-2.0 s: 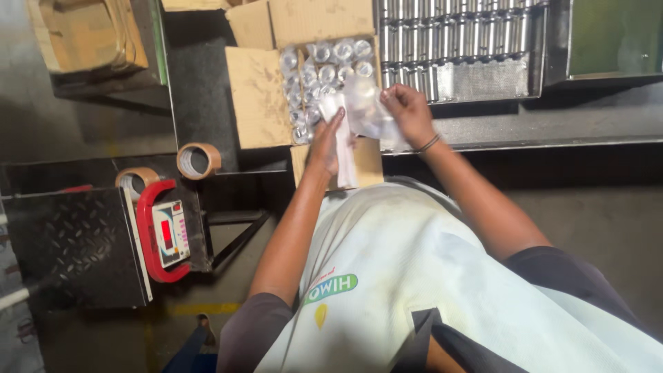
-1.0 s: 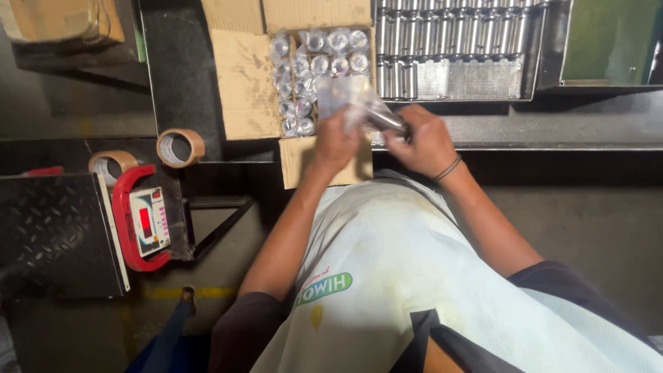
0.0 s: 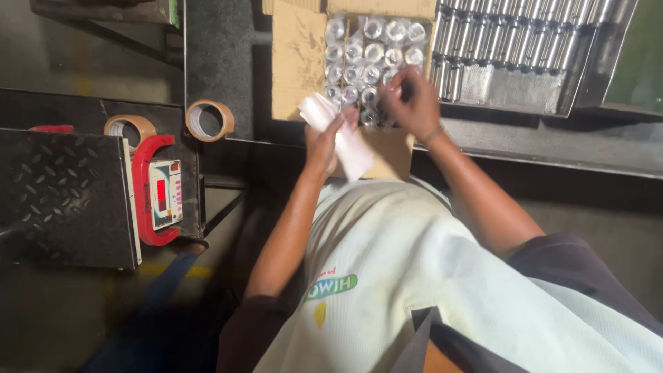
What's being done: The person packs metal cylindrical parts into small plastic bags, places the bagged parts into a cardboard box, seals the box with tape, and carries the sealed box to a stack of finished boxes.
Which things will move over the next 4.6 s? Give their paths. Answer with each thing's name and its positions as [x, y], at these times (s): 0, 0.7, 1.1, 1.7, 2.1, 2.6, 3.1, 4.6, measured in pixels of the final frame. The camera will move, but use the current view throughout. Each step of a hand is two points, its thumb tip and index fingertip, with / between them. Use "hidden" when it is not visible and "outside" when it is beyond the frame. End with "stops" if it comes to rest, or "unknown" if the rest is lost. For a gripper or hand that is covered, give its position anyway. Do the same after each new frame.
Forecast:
bundle of small plastic bags: [337, 135] [382, 115] [387, 104] [406, 124] [325, 146] [334, 137] [364, 96] [418, 78]
shiny metal cylinder: [455, 82] [455, 82] [453, 80] [413, 118] [406, 102] hidden hidden hidden
small clear plastic bag: hidden [435, 120] [401, 100] [383, 114] [390, 86] hidden hidden hidden
small clear plastic bag: hidden hidden hidden hidden hidden hidden [403, 104] [399, 51]
left hand: [343, 115]/[348, 107] [408, 97]/[402, 97] [397, 114]/[386, 112] [410, 123]/[413, 115] [328, 118]/[333, 125] [343, 124]/[350, 114] [384, 87]/[383, 97] [417, 89]/[415, 70]
right hand: [375, 89]/[387, 88] [433, 104]/[435, 102] [440, 92]/[466, 83] [413, 114]/[414, 101] [403, 107]/[412, 92] [396, 100]/[401, 83] [414, 96]/[418, 88] [468, 67]/[465, 92]

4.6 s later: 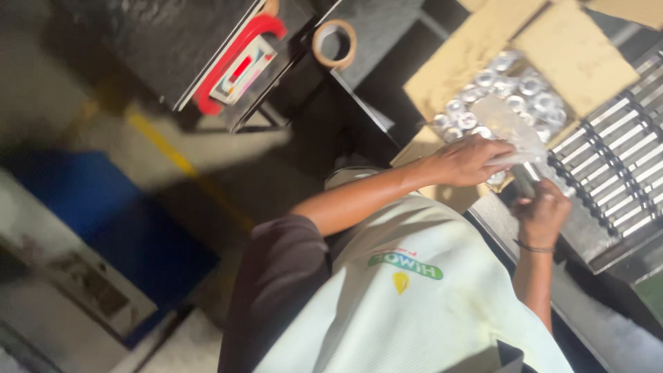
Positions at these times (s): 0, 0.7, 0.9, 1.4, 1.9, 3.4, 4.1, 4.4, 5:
bundle of small plastic bags: [508, 160] [418, 141] [391, 140] [375, 128] [381, 152] [396, 123] [368, 137] [381, 150] [380, 146]
white cardboard box with brown interior: [502, 116] [502, 116] [502, 116] [502, 116] [488, 122] [430, 142] [427, 135] [419, 138] [418, 135]
brown packing tape roll: [335, 44] [335, 44] [335, 44] [335, 44] [335, 44] [335, 44] [323, 46] [440, 133] [432, 143]
shiny metal cylinder: [528, 176] [452, 181] [540, 111] hidden hidden hidden hidden hidden hidden
small clear plastic bag: [510, 130] [448, 162] [527, 84] hidden hidden hidden hidden hidden hidden
left hand: [501, 167]/[510, 152] [444, 132]/[440, 140] [414, 125]/[410, 135] [384, 133]/[381, 134] [388, 157]/[396, 142] [422, 123]/[444, 102] [412, 163]/[431, 138] [404, 166]/[413, 137] [416, 171]/[415, 135]
right hand: [551, 182]/[529, 198] [459, 171]/[456, 154] [520, 107]/[548, 93] [502, 73]/[513, 50] [450, 184]/[466, 167] [445, 175]/[500, 163] [325, 71]/[329, 60] [430, 150]/[436, 143] [454, 114]/[457, 109]

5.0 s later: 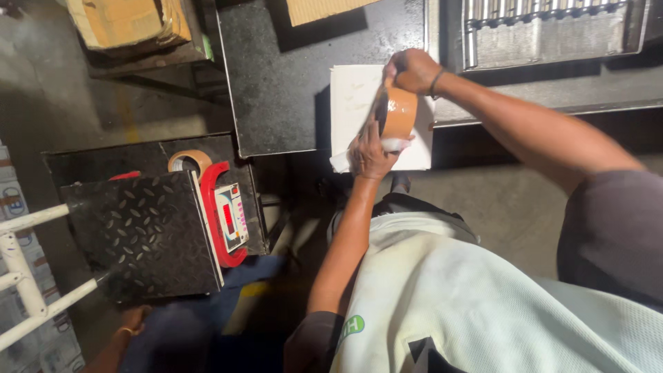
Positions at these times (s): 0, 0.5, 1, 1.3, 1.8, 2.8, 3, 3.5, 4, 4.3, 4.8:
bundle of small plastic bags: [365, 153] [373, 141] [376, 172] [378, 188] [312, 217] [312, 205] [291, 226] [239, 278] [162, 268] [328, 267] [561, 265]
white cardboard box with brown interior: [380, 117] [387, 111] [385, 107] [387, 107] [387, 107] [311, 136] [221, 195] [174, 200] [151, 183] [226, 194] [507, 287]
brown packing tape roll: [396, 112] [393, 98] [393, 152] [393, 178] [328, 197] hidden hidden [242, 155] stops
left hand: [409, 139]/[377, 118] [415, 127]/[381, 126] [388, 147]/[370, 142] [395, 161]/[378, 160] [323, 209]/[324, 210] [325, 202]/[312, 196] [266, 246]/[232, 241] [233, 264]/[226, 266] [161, 257]/[158, 260] [265, 236]/[266, 232] [552, 276]/[532, 268]
right hand: [386, 74]/[384, 68] [339, 70]/[349, 48] [353, 89]/[360, 77] [383, 163]/[384, 167] [325, 203]/[330, 192] [292, 48]/[285, 70] [169, 122]/[171, 133] [192, 147]/[192, 144] [110, 158]/[116, 166] [162, 200]/[163, 203] [510, 356]/[520, 351]

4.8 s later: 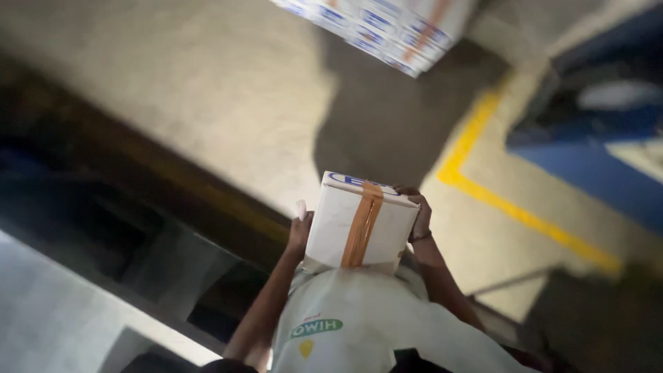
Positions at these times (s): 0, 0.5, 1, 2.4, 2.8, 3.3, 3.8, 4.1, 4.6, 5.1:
bundle of small plastic bags: [301, 210] [186, 128] [65, 23] [469, 100] [490, 184] [505, 357] outside outside outside outside
white cardboard box with brown interior: [360, 226] [239, 95] outside hidden hidden hidden hidden hidden hidden hidden
left hand: [315, 209]/[326, 217] [202, 109]/[202, 108] [75, 4]/[91, 18] [449, 121]/[449, 116] [471, 202]/[470, 199] [490, 365]/[498, 351] outside outside outside outside
right hand: [412, 192]/[398, 184] [214, 7]/[210, 24] outside [262, 103]/[263, 100] [330, 331]/[325, 320] outside outside outside outside outside

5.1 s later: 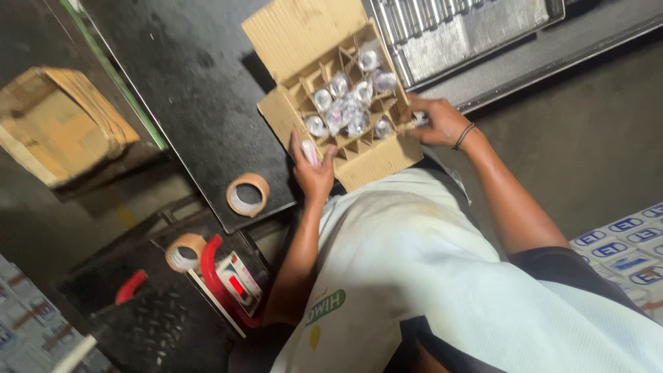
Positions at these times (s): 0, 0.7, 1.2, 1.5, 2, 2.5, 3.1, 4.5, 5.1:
bundle of small plastic bags: [310, 153] [297, 149] [332, 174] [345, 169] [341, 152] [342, 141] [355, 123] [337, 167] [340, 156]
cardboard box with dividers: [347, 100] [340, 95] [340, 94] [336, 92] [334, 92] [349, 96] stops
shiny metal cylinder: [402, 65] [402, 65] hidden hidden hidden hidden [396, 59] [361, 141] hidden
small clear plastic bag: hidden hidden hidden hidden hidden [376, 105] [372, 115] [358, 137] hidden
left hand: [334, 149]/[293, 132] [323, 143]/[291, 132] [323, 155]/[317, 138] [342, 155]/[343, 140] [330, 131]/[334, 121] [341, 106]/[340, 110] [370, 119]/[364, 123] [346, 155]/[324, 131] [337, 131]/[331, 122]
right hand: [410, 132]/[410, 118] [399, 94]/[393, 82] [359, 50]/[345, 26] [351, 55]/[348, 36] [351, 67]/[347, 38] [376, 95]/[379, 92] [377, 72]/[402, 74] [368, 150]/[344, 117] [357, 146]/[358, 129]

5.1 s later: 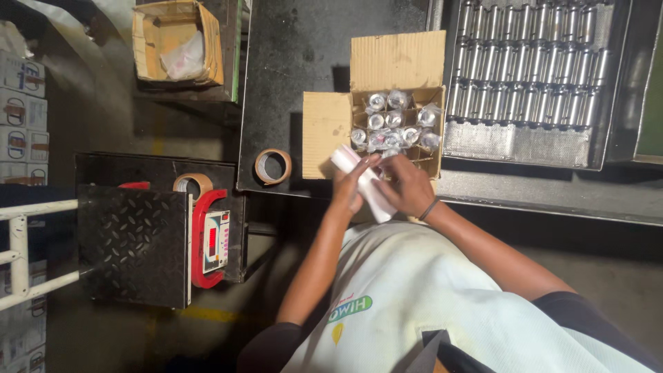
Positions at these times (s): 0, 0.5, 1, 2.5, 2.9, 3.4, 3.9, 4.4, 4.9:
bundle of small plastic bags: [363, 182] [391, 184] [374, 165] [336, 212] [375, 186] [365, 157] [383, 172] [394, 161] [428, 183]
shiny metal cylinder: [467, 100] [467, 100] [464, 104] [359, 161] hidden hidden hidden hidden hidden
shiny metal cylinder: hidden hidden hidden hidden hidden hidden [498, 109] [484, 126] [424, 163]
small clear plastic bag: hidden [406, 192] [393, 160] [359, 160] hidden hidden hidden hidden hidden
small clear plastic bag: hidden hidden hidden hidden hidden [379, 151] [394, 158] [404, 155] [400, 159]
left hand: [372, 162]/[371, 155] [408, 171]/[409, 163] [392, 162]/[383, 168] [333, 190]/[338, 184] [364, 165]/[370, 156] [377, 162]/[366, 163] [395, 170]/[390, 163] [403, 165]/[401, 162] [422, 187]/[428, 172]
right hand: [382, 180]/[389, 168] [413, 175]/[414, 153] [448, 142]/[458, 115] [362, 174]/[356, 156] [381, 164]/[383, 159] [427, 154]/[435, 119] [479, 114]/[489, 117] [484, 132]/[479, 145] [444, 180]/[445, 162]

